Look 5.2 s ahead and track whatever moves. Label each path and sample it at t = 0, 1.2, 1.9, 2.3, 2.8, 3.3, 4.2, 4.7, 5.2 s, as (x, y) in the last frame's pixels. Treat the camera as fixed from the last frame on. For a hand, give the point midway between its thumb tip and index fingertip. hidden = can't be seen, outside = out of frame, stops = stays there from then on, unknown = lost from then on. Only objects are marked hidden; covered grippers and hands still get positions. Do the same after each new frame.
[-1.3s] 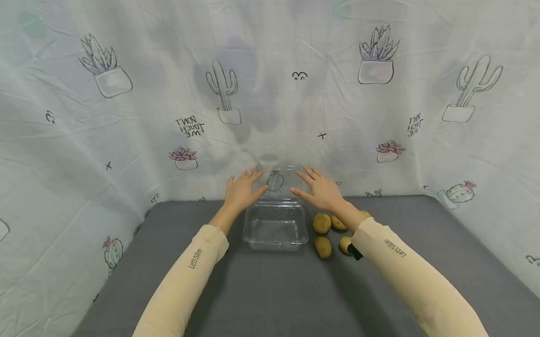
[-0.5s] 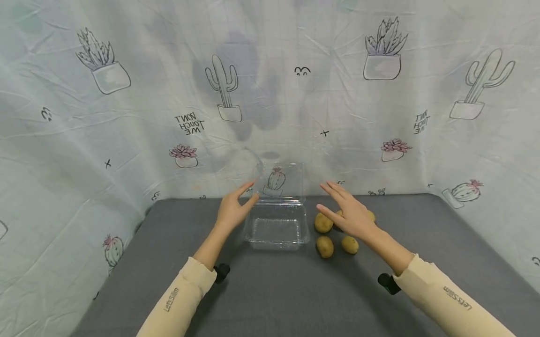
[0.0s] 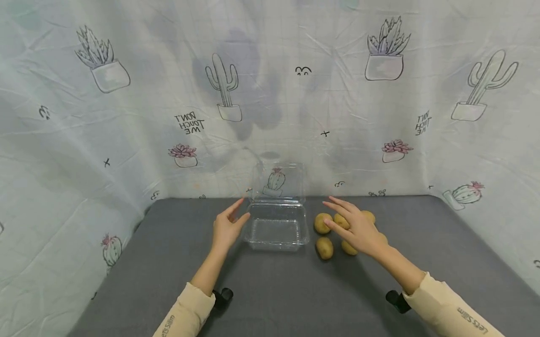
round yellow potato: (322, 224) (322, 224) (320, 222) (320, 222) (320, 223) (319, 223) (321, 210) (309, 206) (278, 208)
left hand: (243, 207) (243, 226) (246, 228) stops
right hand: (323, 214) (317, 218) (313, 220) (312, 223) (312, 225) (314, 224) (315, 215) (303, 210) (271, 214)

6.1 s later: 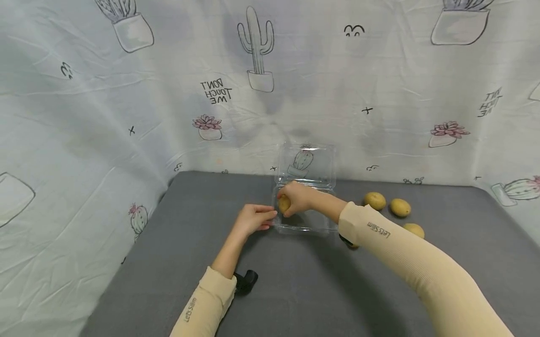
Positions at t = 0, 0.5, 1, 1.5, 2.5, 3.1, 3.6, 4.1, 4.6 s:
right hand: (279, 208) (277, 210) (280, 213) (279, 208) (310, 209) (340, 203) (363, 199) (369, 197) (367, 203)

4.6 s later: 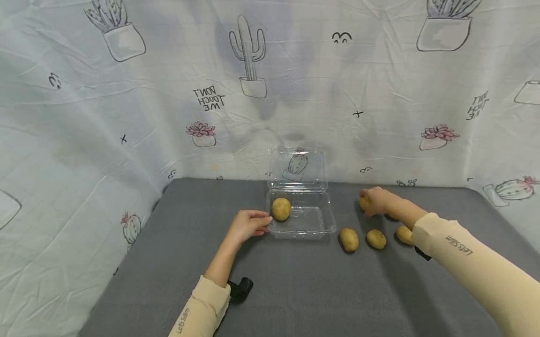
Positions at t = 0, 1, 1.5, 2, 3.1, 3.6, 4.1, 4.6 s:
yellow potato: (367, 202) (357, 189) (329, 191) (300, 194) (296, 208) stops
right hand: (361, 207) (351, 194) (324, 196) (295, 199) (296, 213) (293, 213) (291, 209) (312, 212)

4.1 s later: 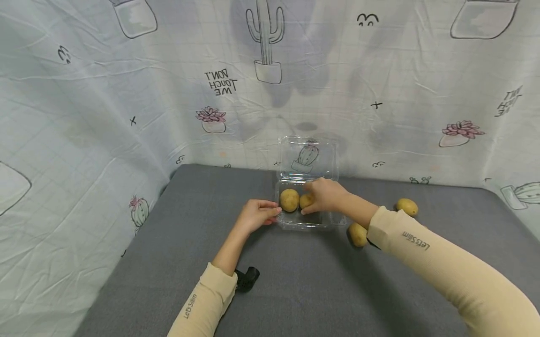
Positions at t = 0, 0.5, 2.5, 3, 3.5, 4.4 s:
yellow potato: (407, 208) (407, 208) (407, 208) (408, 205) (401, 196) (358, 184)
right hand: (302, 202) (324, 206) (406, 200) (404, 204) (397, 196) (352, 186)

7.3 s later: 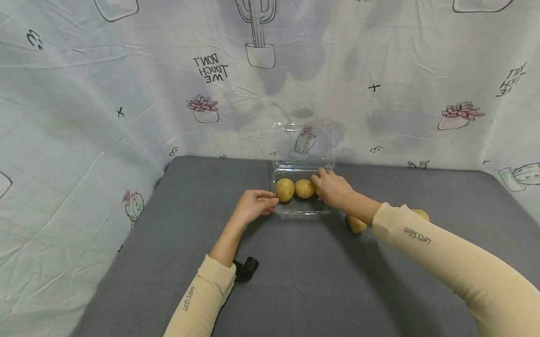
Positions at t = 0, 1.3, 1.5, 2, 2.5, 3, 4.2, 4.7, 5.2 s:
oval yellow potato: (419, 216) (419, 216) (419, 216) (419, 216) (419, 216) (419, 218) (387, 189) (345, 184) (325, 189)
right hand: (315, 191) (345, 199) (367, 210) (393, 215) (415, 214) (416, 215) (378, 190) (339, 186) (321, 192)

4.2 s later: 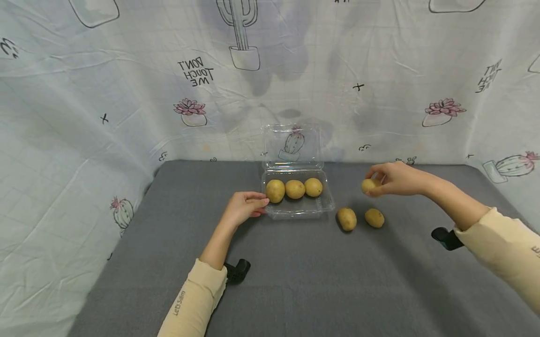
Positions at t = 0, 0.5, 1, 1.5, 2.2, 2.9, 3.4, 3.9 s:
oval yellow potato: (372, 186) (332, 183) (313, 188) (314, 200) (312, 204) stops
right hand: (365, 188) (326, 186) (310, 192) (315, 201) (316, 204) (304, 204) stops

